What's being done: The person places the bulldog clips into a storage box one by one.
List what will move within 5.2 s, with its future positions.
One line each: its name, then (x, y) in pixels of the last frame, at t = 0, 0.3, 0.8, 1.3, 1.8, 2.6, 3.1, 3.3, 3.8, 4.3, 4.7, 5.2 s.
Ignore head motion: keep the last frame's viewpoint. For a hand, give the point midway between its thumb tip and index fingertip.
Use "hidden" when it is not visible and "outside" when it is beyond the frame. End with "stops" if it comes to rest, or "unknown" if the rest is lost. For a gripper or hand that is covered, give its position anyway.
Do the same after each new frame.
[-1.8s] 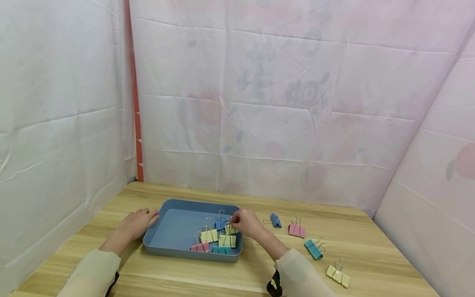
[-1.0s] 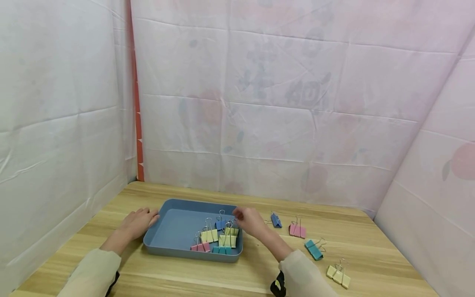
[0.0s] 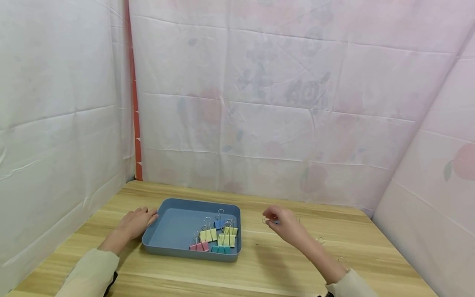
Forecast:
yellow bulldog clip: (336, 276) (336, 276) (336, 276) (336, 276) (336, 276) (336, 276) (335, 275) (334, 274) (332, 273) (325, 266) (317, 262) (304, 257)
right hand: (273, 222) (289, 230) (310, 242) (325, 250) (345, 259) (350, 266) (345, 277) (345, 277) (344, 274) (338, 268) (331, 266) (317, 260)

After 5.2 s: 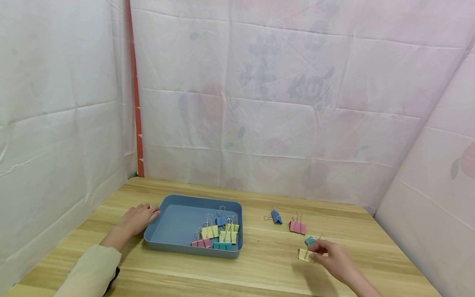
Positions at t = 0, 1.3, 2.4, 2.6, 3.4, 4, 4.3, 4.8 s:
yellow bulldog clip: (307, 256) (284, 240) (264, 231) (262, 230) (253, 228) (248, 227) (246, 226) (240, 223)
right hand: (318, 258) (295, 242) (274, 232) (272, 231) (263, 230) (258, 228) (256, 227) (250, 224)

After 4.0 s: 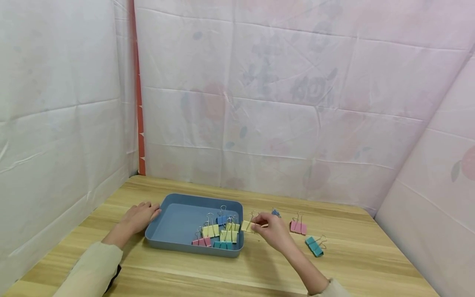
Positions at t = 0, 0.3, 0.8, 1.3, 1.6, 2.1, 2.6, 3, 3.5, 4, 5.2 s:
yellow bulldog clip: (249, 227) (247, 226) (241, 222) (234, 220) (230, 221) (221, 221) (207, 220) (198, 221) (190, 223) (179, 226) (179, 238)
right hand: (259, 228) (257, 227) (251, 224) (244, 222) (239, 223) (229, 223) (215, 222) (206, 223) (197, 225) (187, 227) (189, 230)

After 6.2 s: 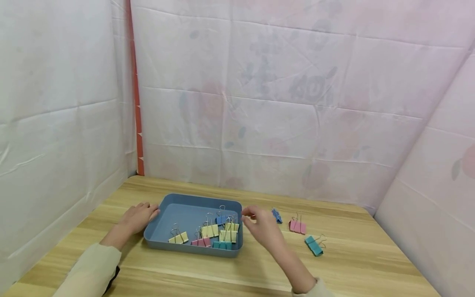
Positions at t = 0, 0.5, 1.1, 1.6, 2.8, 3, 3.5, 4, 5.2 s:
teal bulldog clip: (314, 246) (314, 246) (314, 246) (314, 246) (318, 246) (318, 245) (319, 243) (319, 241) (300, 226)
right hand: (249, 220) (287, 209) (326, 217) (332, 238) (331, 249) (332, 248) unknown

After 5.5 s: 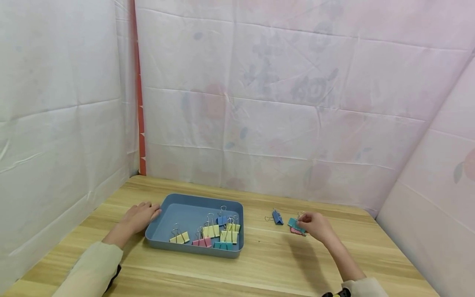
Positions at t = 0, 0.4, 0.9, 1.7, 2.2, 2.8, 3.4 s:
teal bulldog clip: (297, 225) (289, 223) (281, 220) (262, 218) (252, 217) (242, 216) (233, 216)
right hand: (307, 227) (299, 224) (290, 221) (270, 218) (260, 218) (249, 215) (241, 215)

